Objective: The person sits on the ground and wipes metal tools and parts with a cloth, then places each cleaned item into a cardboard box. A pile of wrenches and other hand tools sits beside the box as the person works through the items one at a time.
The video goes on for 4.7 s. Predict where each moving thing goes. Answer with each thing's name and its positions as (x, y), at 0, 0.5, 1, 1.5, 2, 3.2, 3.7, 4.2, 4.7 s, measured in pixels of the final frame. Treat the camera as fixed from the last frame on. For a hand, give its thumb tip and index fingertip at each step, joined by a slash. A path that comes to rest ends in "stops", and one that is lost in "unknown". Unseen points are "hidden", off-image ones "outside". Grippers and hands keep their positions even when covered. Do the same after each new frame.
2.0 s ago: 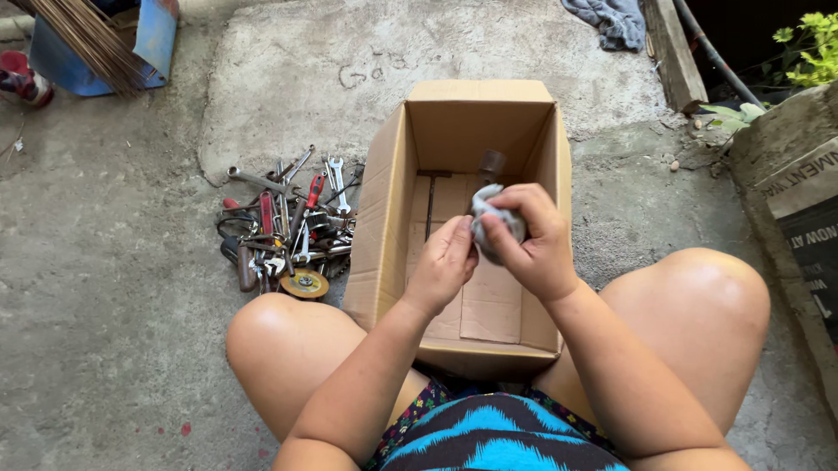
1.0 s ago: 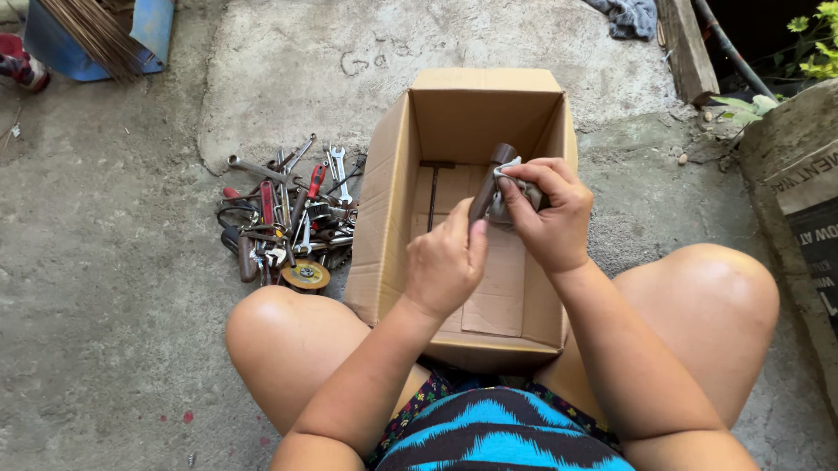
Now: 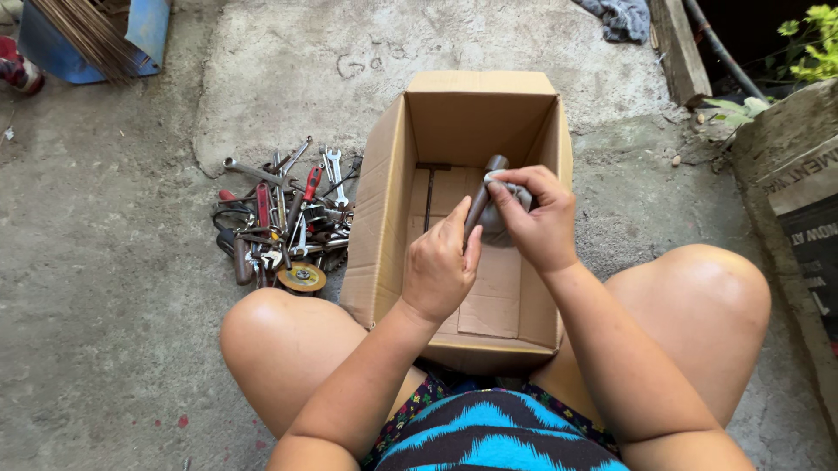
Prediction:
rusty tubular socket wrench: (481, 200) (481, 201) (486, 202) (500, 200) (496, 209) (489, 222) (504, 236) (466, 221) (465, 271)
light grey wiping cloth: (505, 207) (511, 199) (530, 188) (538, 205) (529, 220) (580, 210) (538, 258) (474, 274) (509, 319)
left hand: (480, 230)/(466, 197) (479, 229)/(466, 197) (482, 230)/(471, 198) (477, 229)/(489, 206) (477, 238)/(481, 216) (458, 227)/(495, 245) (475, 240)/(497, 258) (442, 223)/(463, 218) (441, 200)/(455, 168)
right hand: (495, 186)/(496, 177) (494, 183)/(497, 174) (528, 167)/(533, 160) (549, 173)/(544, 165) (544, 174)/(536, 174) (632, 155)/(574, 147) (571, 190)/(523, 197) (457, 250)/(460, 226) (465, 265)/(453, 284)

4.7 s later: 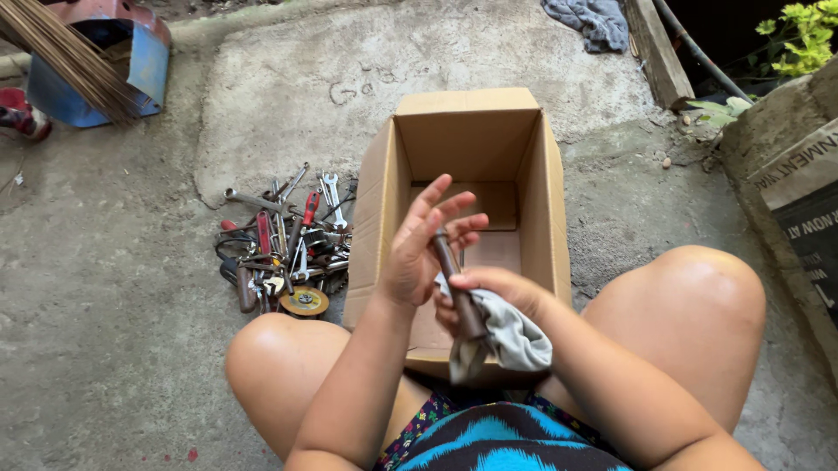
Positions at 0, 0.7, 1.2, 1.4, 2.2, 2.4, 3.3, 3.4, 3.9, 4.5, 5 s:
rusty tubular socket wrench: (457, 287) (429, 280) (423, 221) (447, 212) (452, 228) (445, 222) (497, 256) (505, 259) (490, 239) (489, 214) (502, 224)
light grey wiping cloth: (503, 332) (450, 299) (455, 260) (472, 254) (483, 227) (479, 249) (518, 236) (521, 236) (519, 240) (480, 220) (484, 217)
left hand: (430, 218)/(442, 187) (379, 203)/(385, 182) (361, 208)/(362, 210) (402, 214)/(403, 206) (406, 220)/(414, 213) (383, 212)/(391, 201) (474, 260)/(502, 278) (478, 268)/(507, 285) (485, 257)/(477, 230) (484, 252)/(481, 227) (502, 266)/(489, 224)
right hand: (456, 280)/(447, 299) (442, 309)/(444, 287) (463, 232)/(473, 223) (482, 224)/(482, 212) (473, 231)/(484, 218) (482, 220)/(488, 216) (551, 198)/(537, 214) (561, 204)/(544, 220) (553, 177)/(537, 194) (498, 202)/(468, 205) (501, 201)/(490, 199)

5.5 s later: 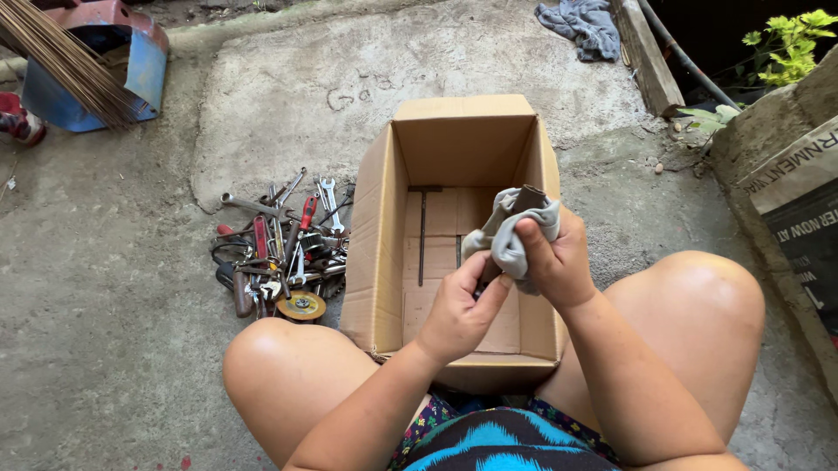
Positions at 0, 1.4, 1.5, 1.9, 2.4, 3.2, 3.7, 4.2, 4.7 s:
rusty tubular socket wrench: (505, 242) (430, 267) (419, 260) (441, 261) (442, 276) (423, 246) (500, 236) (471, 224) (439, 249)
light grey wiping cloth: (511, 235) (460, 330) (468, 336) (508, 225) (459, 329) (468, 254) (514, 216) (454, 251) (459, 300)
left hand: (511, 276)/(515, 263) (427, 222)/(428, 235) (390, 202)/(393, 214) (437, 225)/(418, 243) (444, 222)/(442, 255) (376, 201)/(386, 221) (479, 249)/(480, 251) (419, 243)/(435, 212) (439, 219)/(462, 243)
right hand: (522, 219)/(511, 213) (441, 295)/(422, 284) (449, 304)/(424, 290) (546, 189)/(497, 179) (439, 314)/(431, 307) (458, 273)/(453, 240) (523, 197)/(524, 188) (453, 249)/(454, 231) (444, 282)/(435, 276)

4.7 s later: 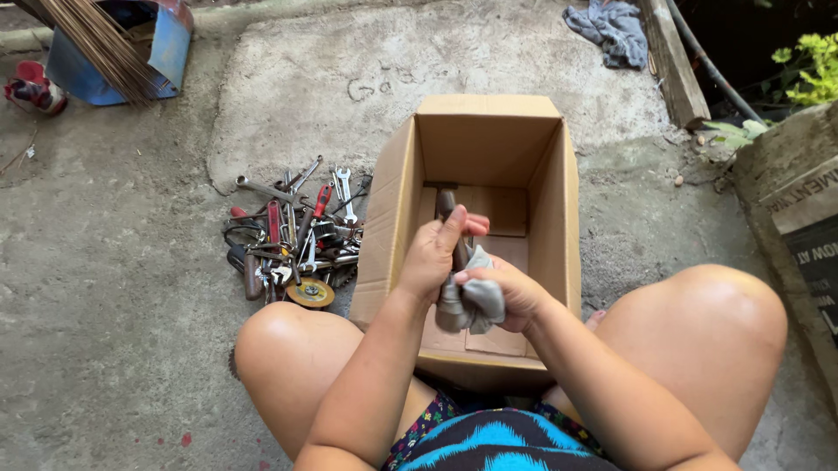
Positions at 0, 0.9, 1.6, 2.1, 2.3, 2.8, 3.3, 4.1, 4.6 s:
rusty tubular socket wrench: (454, 243) (496, 255) (461, 212) (499, 256) (502, 252) (449, 226) (478, 228) (501, 251) (494, 254)
light grey wiping cloth: (471, 296) (501, 226) (539, 208) (521, 236) (526, 224) (520, 224) (557, 206) (519, 227) (521, 227)
left hand: (456, 212)/(477, 238) (504, 265)/(515, 258) (466, 225)/(468, 194) (500, 267)/(511, 237) (509, 260)/(512, 228) (437, 218)/(458, 190) (468, 235)/(487, 211) (502, 256)/(512, 230) (494, 255)/(482, 213)
right hand: (458, 276)/(448, 270) (496, 221)/(501, 215) (566, 192)/(536, 180) (527, 218)/(517, 226) (546, 201)/(528, 212) (549, 180)/(514, 190) (603, 173)/(543, 160) (513, 212)/(533, 197) (520, 198)/(535, 193)

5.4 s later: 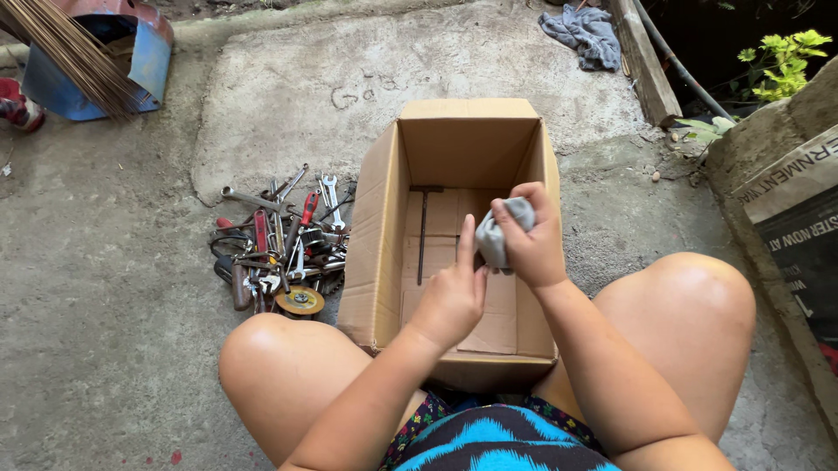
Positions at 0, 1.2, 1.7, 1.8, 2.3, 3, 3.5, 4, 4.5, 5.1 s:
rusty tubular socket wrench: (481, 258) (452, 221) (491, 219) (483, 225) (448, 267) (419, 271) (421, 259) (423, 271) (438, 258) (492, 222)
light grey wiping cloth: (501, 232) (514, 217) (493, 234) (487, 241) (465, 300) (451, 300) (456, 276) (466, 309) (501, 298) (533, 185)
left hand: (485, 272)/(462, 217) (453, 231)/(449, 203) (481, 257)/(476, 219) (465, 238)/(465, 211) (454, 240)/(461, 230) (403, 224)/(419, 203) (385, 219)/(406, 191) (395, 219)/(411, 204) (387, 213)/(406, 194) (485, 246)/(486, 226)
right hand: (495, 204)/(508, 202) (546, 189)/(516, 188) (494, 214)/(479, 206) (494, 213)/(470, 221) (448, 294)/(445, 281) (442, 310)/(429, 265) (455, 293)/(438, 252) (454, 314)/(439, 264) (488, 269)/(459, 239) (547, 163)/(536, 161)

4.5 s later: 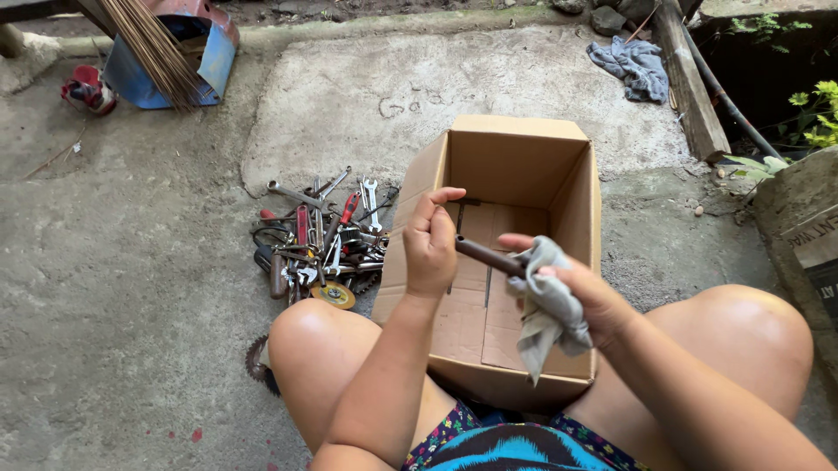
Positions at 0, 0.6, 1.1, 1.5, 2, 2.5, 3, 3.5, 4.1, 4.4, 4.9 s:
rusty tubular socket wrench: (491, 258) (550, 228) (534, 205) (542, 244) (505, 205) (452, 226) (449, 214) (448, 216) (450, 215) (451, 213) (496, 216)
light grey wiping cloth: (547, 306) (592, 198) (585, 189) (561, 204) (662, 164) (671, 156) (645, 159) (636, 172) (647, 177) (641, 173) (641, 168)
left hand: (442, 209)/(463, 192) (538, 252)/(539, 233) (507, 230)/(525, 221) (536, 261)/(546, 251) (500, 231)/(509, 229) (456, 233)/(456, 235) (452, 229)/(445, 234) (479, 244)/(465, 243) (461, 248)/(449, 234) (466, 242)/(455, 232) (512, 221)/(509, 222)
right hand: (540, 275)/(509, 243) (610, 177)/(598, 174) (593, 178)/(589, 144) (561, 190)/(563, 176) (658, 147)/(669, 136) (673, 138)/(677, 122) (643, 147)/(645, 126) (632, 160)/(635, 145) (639, 169)/(641, 150) (633, 165)/(633, 146) (634, 164)/(635, 141)

